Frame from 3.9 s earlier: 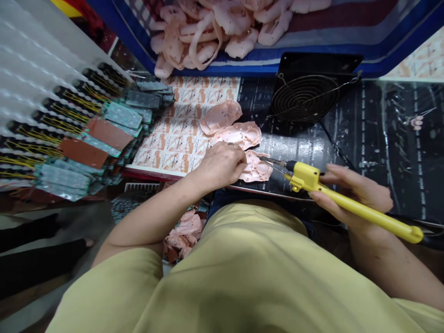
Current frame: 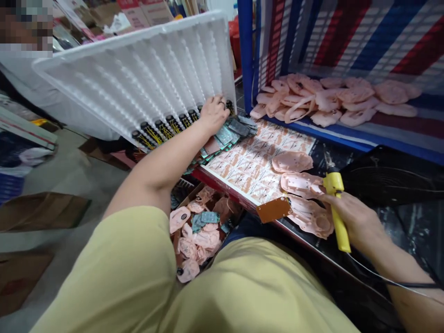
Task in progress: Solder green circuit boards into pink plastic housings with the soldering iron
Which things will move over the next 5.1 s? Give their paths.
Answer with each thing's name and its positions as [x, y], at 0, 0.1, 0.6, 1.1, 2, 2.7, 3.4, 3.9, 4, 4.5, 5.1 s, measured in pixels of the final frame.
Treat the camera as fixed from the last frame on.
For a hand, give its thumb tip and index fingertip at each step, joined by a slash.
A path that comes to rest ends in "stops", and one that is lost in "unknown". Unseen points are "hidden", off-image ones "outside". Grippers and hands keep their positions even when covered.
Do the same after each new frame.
yellow soldering iron: hidden [336, 197] [363, 204] [379, 236] [412, 244] [399, 232] [333, 192] [402, 252] [427, 274] [392, 253] [400, 258]
pink plastic housing: [302, 185] [302, 185] [302, 185] [302, 185] [302, 185] [302, 185] [306, 194] [312, 197] stops
green circuit board with wires: [237, 127] [238, 125] [275, 130] [320, 223] [304, 239] [307, 232] hidden hidden hidden hidden hidden
left hand: [226, 115]/[229, 120] [228, 112]/[229, 119] [271, 123]/[263, 125] [334, 204]/[309, 199] [359, 226]/[333, 222] [335, 217]/[323, 217] [302, 186]/[300, 187] [306, 190]/[305, 192] stops

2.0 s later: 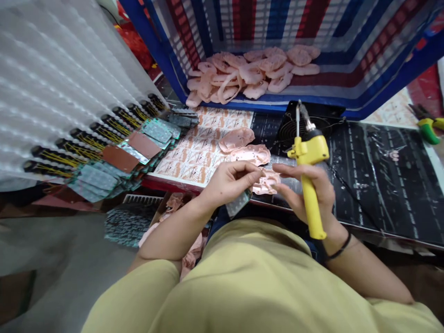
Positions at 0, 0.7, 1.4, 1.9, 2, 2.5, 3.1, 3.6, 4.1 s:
yellow soldering iron: [307, 172] [297, 167] [270, 155] [315, 181] [328, 189] [312, 184] [317, 186] [322, 185] [324, 191]
pink plastic housing: [250, 154] [250, 154] [254, 165] [262, 166] [262, 167] [262, 165] stops
left hand: [269, 174]/[261, 179] [259, 174]/[254, 178] [245, 160]/[244, 162] [252, 162]/[253, 165] stops
right hand: [268, 191]/[285, 175] [266, 182]/[276, 171] [263, 167]/[258, 158] unknown

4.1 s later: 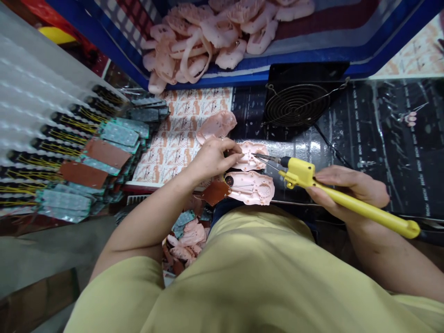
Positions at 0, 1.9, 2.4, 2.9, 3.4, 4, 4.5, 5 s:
yellow soldering iron: [321, 187] hidden [310, 171] [302, 169] [289, 165] [282, 176] [276, 178] [273, 182]
pink plastic housing: [250, 155] [239, 162] stops
pink plastic housing: [216, 126] [224, 133] stops
green circuit board with wires: hidden hidden [118, 72] [195, 111] [250, 164] [249, 175] [243, 180] [237, 183]
left hand: [240, 155]/[240, 157] [202, 126]/[205, 124] [114, 78]/[116, 90] [168, 106]/[182, 116] [222, 159]/[241, 159] [237, 185]/[238, 185] [234, 160]/[233, 155] [231, 170]/[235, 168]

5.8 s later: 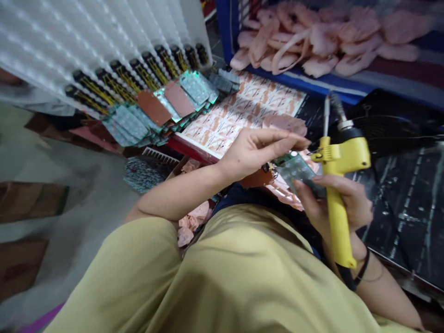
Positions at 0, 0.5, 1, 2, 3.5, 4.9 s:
yellow soldering iron: [336, 183] [370, 180] [385, 179] [421, 179] [368, 173] [379, 170]
pink plastic housing: [284, 125] [284, 125] [287, 130] [292, 139] [302, 137] [301, 136]
green circuit board with wires: [296, 171] [252, 162] [237, 142] hidden hidden [264, 145]
left hand: [306, 143]/[308, 148] [298, 101]/[290, 115] [280, 114]/[262, 119] [287, 138]/[286, 139] [296, 133]/[292, 133] [296, 129]/[294, 131]
right hand: [295, 184]/[315, 178] [310, 190]/[336, 175] unknown

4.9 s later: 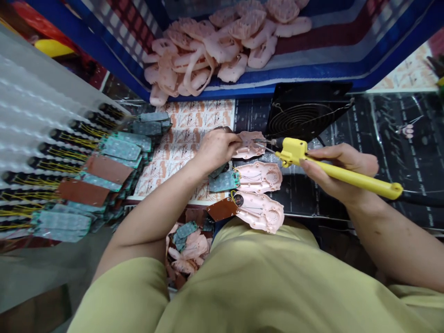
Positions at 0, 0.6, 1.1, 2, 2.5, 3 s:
yellow soldering iron: [314, 163] [307, 158] [312, 154] [309, 155] [326, 166] [350, 183]
right hand: [299, 163]/[306, 152] [292, 159]/[300, 153] [294, 158]/[302, 151] [292, 160]/[298, 151] [311, 169]/[316, 155] [335, 176]/[353, 157]

